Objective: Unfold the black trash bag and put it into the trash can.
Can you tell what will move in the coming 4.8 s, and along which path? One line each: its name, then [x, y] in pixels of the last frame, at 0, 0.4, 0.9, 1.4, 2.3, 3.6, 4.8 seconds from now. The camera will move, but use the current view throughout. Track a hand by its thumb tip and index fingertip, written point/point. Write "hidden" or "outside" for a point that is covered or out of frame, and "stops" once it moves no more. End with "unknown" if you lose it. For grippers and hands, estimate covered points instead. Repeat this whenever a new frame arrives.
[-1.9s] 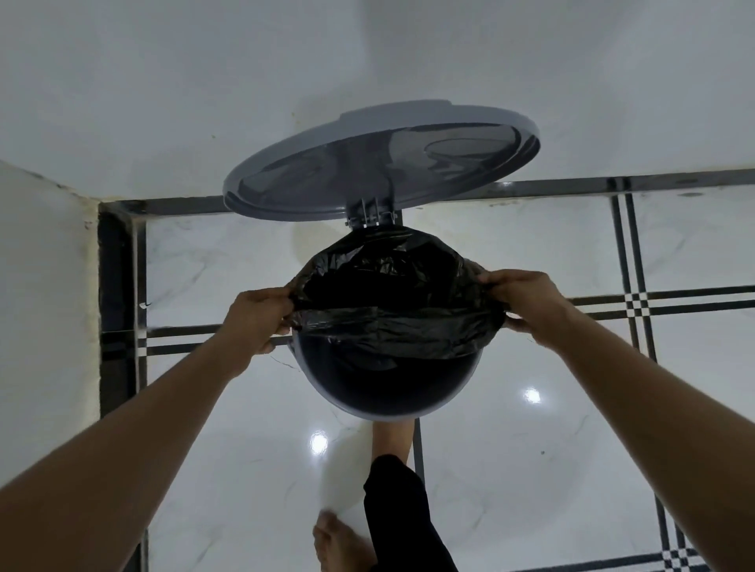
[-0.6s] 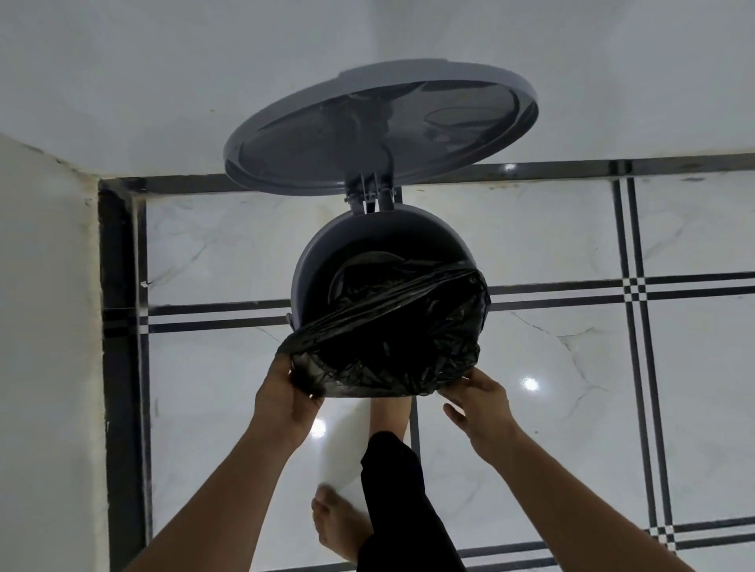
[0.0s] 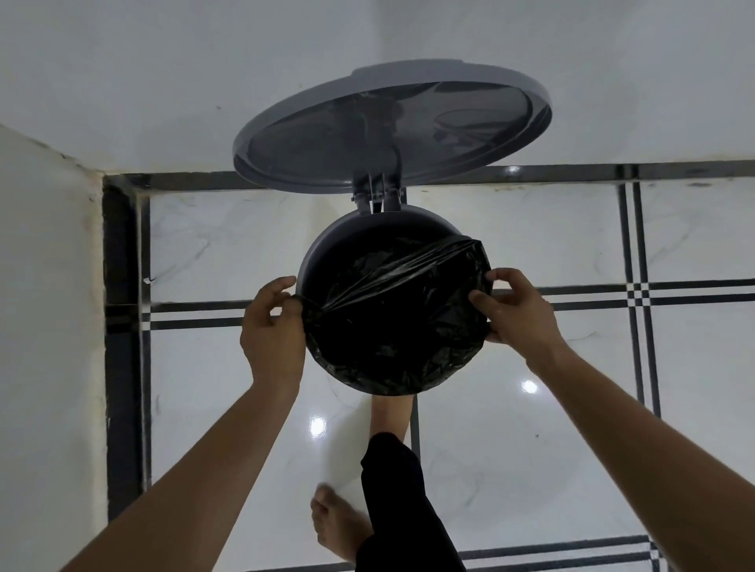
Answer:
black trash bag: [399, 321] [394, 315] [391, 310] [390, 303] [392, 306] [390, 311] [392, 298]
left hand: [294, 305]/[295, 278] [302, 279]/[306, 271] [321, 242]/[323, 223] [323, 218]/[330, 219] [323, 250]/[322, 244] [314, 227]/[319, 234] [314, 231]/[328, 234]
right hand: [475, 291]/[484, 283] [475, 246]/[489, 278] [477, 243]/[461, 239] [471, 234]/[462, 236] [466, 227]/[453, 226] [440, 238]/[435, 234] [453, 219]/[450, 219]

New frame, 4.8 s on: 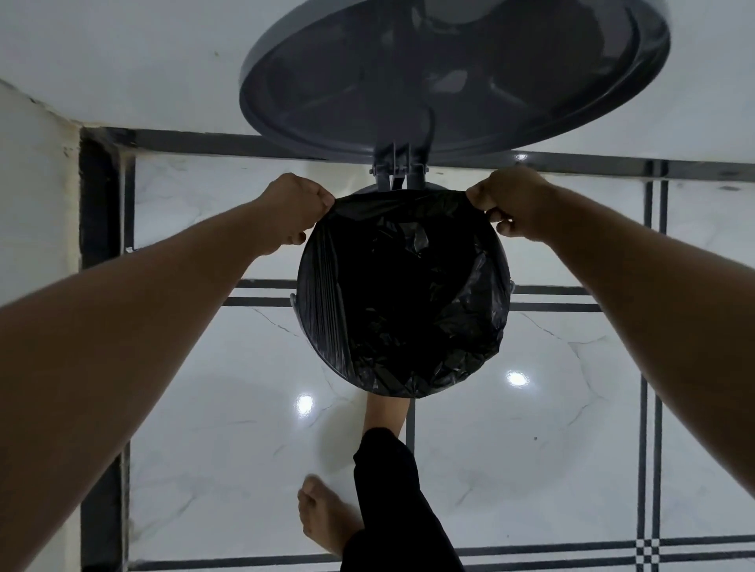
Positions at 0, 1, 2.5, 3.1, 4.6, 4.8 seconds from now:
left hand: [319, 208]/[335, 214] [354, 176]/[353, 189] [358, 172]/[357, 188] [295, 269]/[301, 274] [308, 325]/[319, 329] [320, 340]/[319, 322]
right hand: [478, 206]/[476, 206] [478, 201]/[470, 211] [467, 219]/[460, 214] [513, 257]/[503, 247] [492, 348]/[469, 344] [492, 349]/[468, 346]

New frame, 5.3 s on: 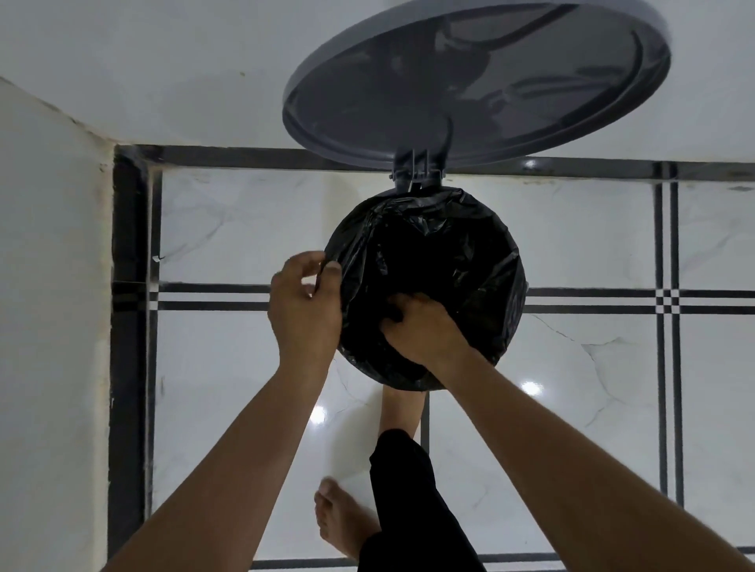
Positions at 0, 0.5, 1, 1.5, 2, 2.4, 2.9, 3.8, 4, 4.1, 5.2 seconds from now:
left hand: [331, 264]/[329, 255] [337, 239]/[350, 225] [335, 239]/[348, 226] [370, 193]/[367, 184] [375, 196]/[375, 190] [373, 190]/[373, 192] [359, 195]/[366, 203] [324, 259]/[313, 262] [327, 278]/[322, 282] [324, 278]/[322, 280] [320, 279]/[318, 282]
right hand: [389, 318]/[389, 305] [398, 311]/[405, 306] [373, 296]/[380, 285] [451, 292]/[453, 289] [401, 318]/[405, 301] [449, 301]/[440, 304] [467, 185]/[457, 177] [361, 304]/[360, 289] [377, 301]/[357, 285] [388, 299]/[364, 283] [383, 319]/[391, 310]

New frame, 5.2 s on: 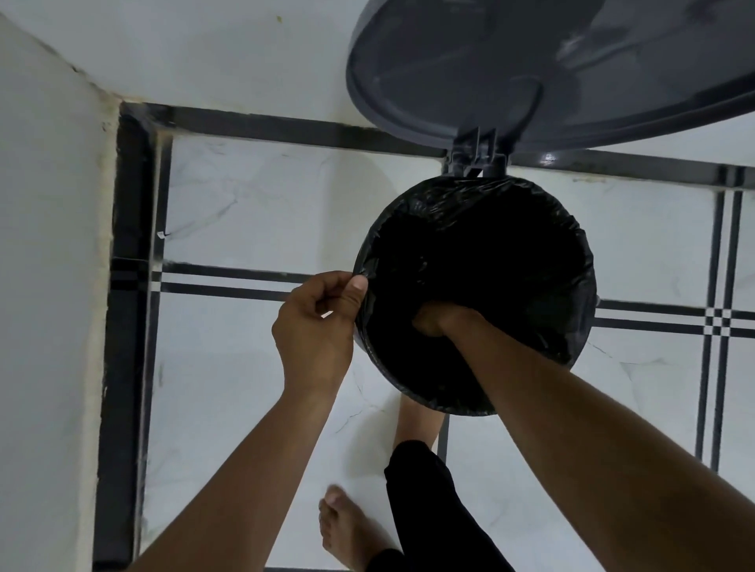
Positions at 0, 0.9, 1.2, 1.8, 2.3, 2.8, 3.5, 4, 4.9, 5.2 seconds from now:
black trash bag: [474, 292] [473, 285] [471, 288] [475, 284] [479, 284] [478, 272] [471, 295] [472, 293] [489, 299] [489, 299]
left hand: [358, 276]/[355, 278] [358, 276]/[354, 278] [359, 278]/[356, 279] [359, 277]/[355, 278] [359, 277]/[357, 278] [362, 270]/[353, 263] [416, 176]/[432, 179] [406, 187]/[413, 179] [348, 266]/[314, 248] [389, 297]/[353, 274]
right hand: [413, 321]/[420, 311] [413, 309]/[421, 300] [434, 330]/[436, 331] [420, 295]/[427, 294] [424, 308]/[430, 300] [443, 305]/[436, 299] [528, 178]/[533, 187] [588, 178]/[564, 179] [615, 253]/[606, 236] [573, 296]/[609, 271]

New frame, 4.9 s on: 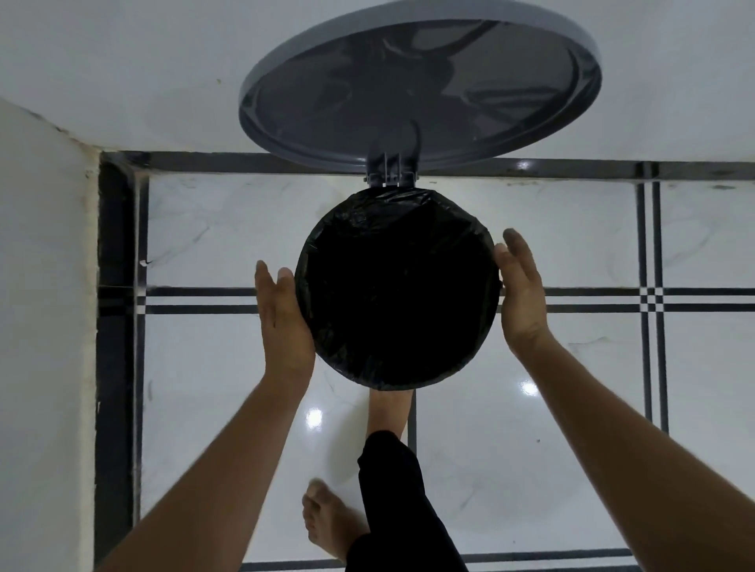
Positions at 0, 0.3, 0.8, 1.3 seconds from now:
gray trash can lid: [420, 85] [420, 85] [420, 85] [437, 150]
left hand: [282, 272]/[260, 261] [315, 294]/[292, 279] [384, 129]/outside [401, 168]/[420, 110]
right hand: [496, 244]/[502, 231] [467, 281]/[507, 260] [668, 49]/outside [481, 180]/[481, 114]

